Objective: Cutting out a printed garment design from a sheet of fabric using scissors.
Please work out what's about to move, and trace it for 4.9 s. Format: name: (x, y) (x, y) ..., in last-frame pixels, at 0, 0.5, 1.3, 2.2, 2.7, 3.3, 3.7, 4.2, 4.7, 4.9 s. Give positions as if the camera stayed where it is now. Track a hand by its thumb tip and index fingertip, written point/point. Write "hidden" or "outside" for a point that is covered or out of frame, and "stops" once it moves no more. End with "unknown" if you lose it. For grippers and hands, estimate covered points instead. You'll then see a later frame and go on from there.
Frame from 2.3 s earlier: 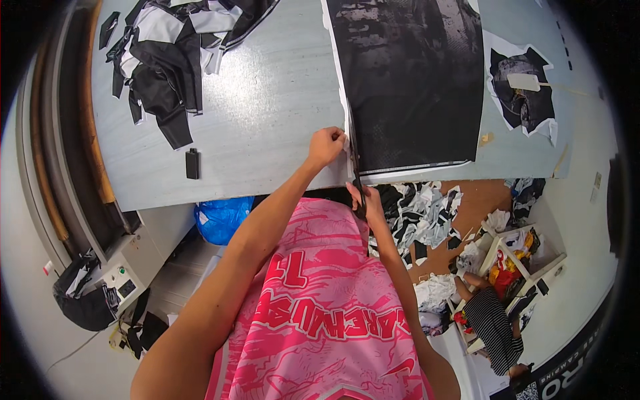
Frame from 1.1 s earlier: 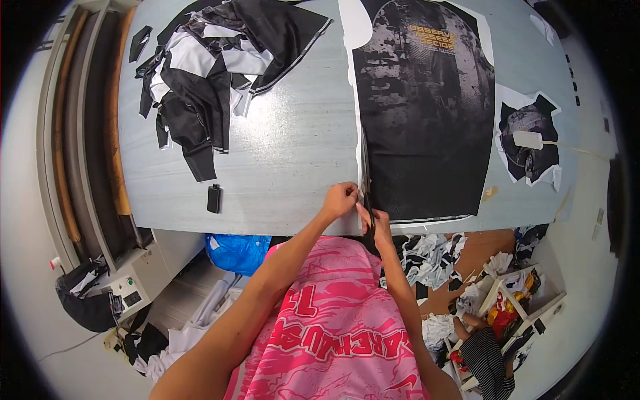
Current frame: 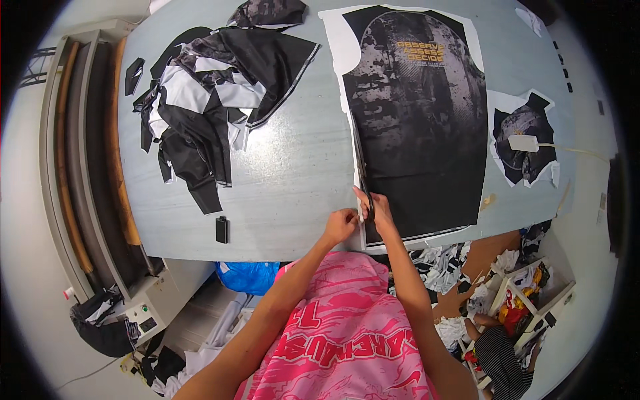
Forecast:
large black scissors: (363, 178) (361, 157) (355, 133) (378, 237) (399, 218) (474, 217) (459, 161) (474, 82) (470, 148) (483, 152)
black printed shirt panel with yellow text: (418, 120) (417, 115) (417, 115) (433, 144) (428, 169) (397, 200) (399, 171) (393, 160) (375, 165) (389, 165)
white fabric offcut: (343, 45) (342, 43) (343, 44) (355, 78) (338, 136) (299, 219) (288, 200) (317, 222) (303, 223) (311, 218)
left hand: (356, 216)/(355, 217) (355, 214)/(356, 215) (357, 215)/(356, 217) (305, 209)/(308, 212) (237, 256)/(237, 254) (282, 241)/(275, 233) (379, 139)/(364, 111) (319, 105)/(296, 89) (289, 192)/(269, 182) (298, 199)/(277, 186)
right hand: (355, 190)/(366, 204) (350, 170)/(363, 184) (340, 142)/(355, 157) (364, 264)/(374, 272) (381, 243)/(392, 249) (454, 230)/(459, 236) (451, 184)/(460, 186) (471, 108)/(478, 110) (462, 171)/(470, 175) (474, 174)/(481, 179)

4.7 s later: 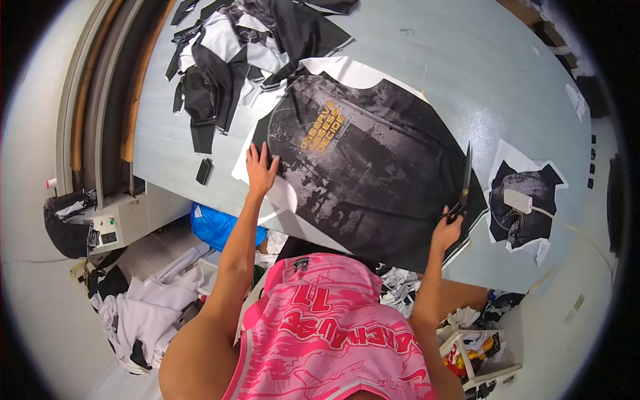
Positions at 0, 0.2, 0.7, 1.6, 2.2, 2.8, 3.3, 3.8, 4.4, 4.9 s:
large black scissors: (465, 189) (476, 197) (314, 270) (372, 245) (298, 279) (293, 258) (293, 260) (298, 258) (312, 240) (312, 239)
black printed shirt panel with yellow text: (365, 165) (383, 164) (378, 162) stops
white fabric offcut: (279, 192) (293, 187) (288, 183) stops
left hand: (277, 158)/(264, 142) (282, 167)/(269, 148) (263, 214)/(254, 191) (279, 247)/(284, 228) (284, 242)/(288, 224) (286, 241)/(290, 223) (286, 242)/(289, 223) (285, 229)/(276, 207) (292, 215)/(267, 186) (288, 216)/(263, 188)
right hand: (448, 207)/(455, 215) (459, 214)/(464, 223) (309, 297)/(313, 305) (348, 260)/(358, 269) (288, 298)/(291, 305) (282, 272)/(287, 282) (280, 271)/(286, 281) (288, 275)/(294, 286) (308, 261)/(317, 269) (307, 258)/(317, 268)

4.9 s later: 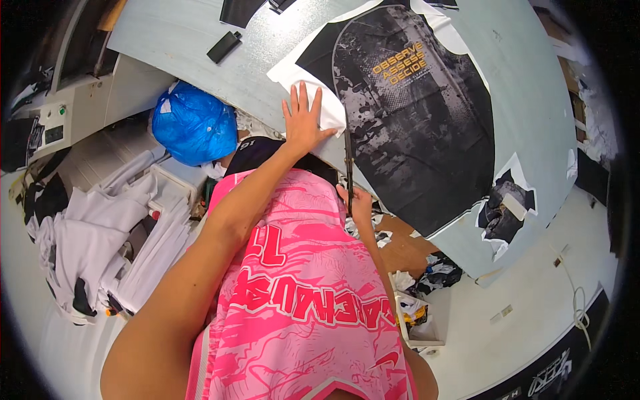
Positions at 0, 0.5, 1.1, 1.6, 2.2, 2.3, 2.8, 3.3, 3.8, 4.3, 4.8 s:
large black scissors: (349, 166) (348, 165) (349, 161) (360, 169) (363, 154) (361, 145) (351, 124) (345, 116) (332, 99) (367, 136) (449, 205)
white fabric offcut: (315, 95) (315, 95) (315, 95) (315, 95) (315, 95) (315, 95) (315, 95) (315, 95) (315, 95) (259, 109) hidden
right hand: (338, 187)/(345, 201) (340, 189)/(343, 198) (342, 181)/(343, 193) (356, 191)/(362, 201) (366, 182)/(378, 191) (364, 175)/(378, 184) (359, 151)/(374, 159) (352, 139)/(371, 147) (342, 126)/(361, 134) (365, 153)/(377, 163) (428, 203)/(425, 217)

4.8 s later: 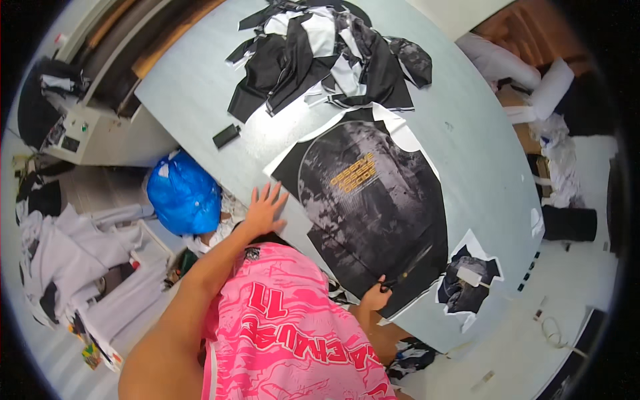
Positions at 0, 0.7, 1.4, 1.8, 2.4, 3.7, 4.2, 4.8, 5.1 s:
large black scissors: (404, 275) (415, 281) (262, 268) (252, 264) (246, 248) (244, 244) (246, 238) (251, 234) (250, 232)
black printed shirt panel with yellow text: (372, 208) (372, 208) (372, 208) (372, 208) (372, 208) (372, 208) (358, 211) stops
left hand: (284, 223)/(287, 194) (263, 215)/(262, 192) (241, 207)/(251, 201) (239, 208)/(256, 206) (235, 214)/(256, 210) (233, 214)/(253, 211) (263, 197)/(261, 196) (263, 199)/(256, 198) (262, 196)/(255, 195)
right hand: (384, 275)/(383, 288) (395, 291)/(402, 297) (242, 286)/(241, 296) (231, 278)/(228, 285) (227, 266)/(226, 273) (226, 258)/(225, 269) (228, 252)/(225, 262) (233, 244)/(233, 258) (232, 245)/(234, 260)

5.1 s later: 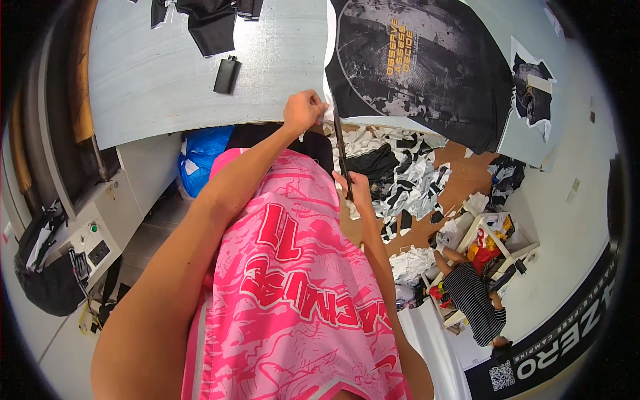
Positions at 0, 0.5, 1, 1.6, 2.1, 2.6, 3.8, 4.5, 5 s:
large black scissors: (340, 148) (342, 136) (341, 123) (378, 158) (439, 129) (510, 85) (386, 145) (394, 115) (397, 108)
black printed shirt panel with yellow text: (430, 64) (431, 66) (429, 66) (431, 58) (463, 62) (467, 57) (480, 72) stops
left hand: (326, 105)/(319, 109) (327, 105)/(318, 109) (328, 105)/(320, 110) (328, 111)/(336, 88) (386, 70)/(392, 50) (431, 9)/outside (389, 76)/(386, 77) (405, 77)/(404, 80) (406, 77)/(405, 80)
right hand: (333, 174)/(344, 187) (332, 161)/(344, 175) (332, 150)/(340, 163) (356, 178)/(357, 197) (417, 145)/(417, 158) (499, 91)/(507, 100) (379, 171)/(378, 183) (382, 128)/(374, 142) (385, 123)/(378, 140)

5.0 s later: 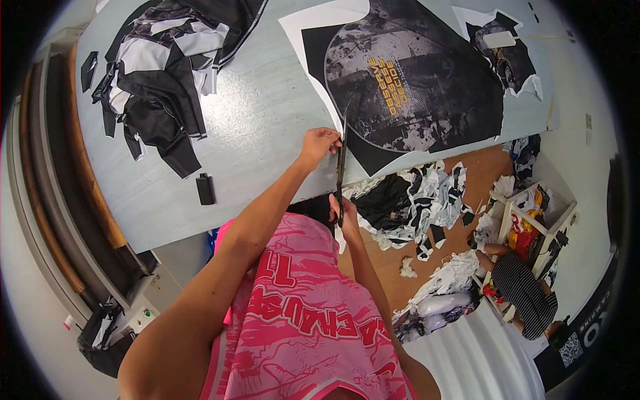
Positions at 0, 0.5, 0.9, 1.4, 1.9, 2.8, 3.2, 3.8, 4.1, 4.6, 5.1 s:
large black scissors: (340, 172) (346, 176) (348, 175) (353, 163) (356, 157) (354, 132) (356, 120) (343, 106) (342, 122) (312, 110) (312, 100)
black printed shirt panel with yellow text: (412, 85) (411, 84) (409, 83) (406, 80) (405, 79) (402, 77) (402, 75) (395, 72) (395, 62) (401, 62) (404, 66)
left hand: (338, 135)/(339, 138) (338, 133)/(340, 136) (336, 132)/(337, 133) (335, 132)/(337, 134) (334, 131)/(336, 134) (332, 132)/(335, 134) (332, 132)/(334, 135) (325, 132)/(327, 135) (307, 134)/(308, 135) (298, 59)/(301, 66) (302, 63)/(304, 67)
right hand: (330, 195)/(333, 209) (338, 202)/(344, 215) (342, 203)/(351, 216) (351, 188)/(358, 200) (356, 183)/(364, 195) (356, 154)/(372, 166) (364, 144)/(382, 152) (353, 131)/(372, 138) (344, 148)/(357, 162) (303, 130)/(310, 146) (301, 123)/(311, 139)

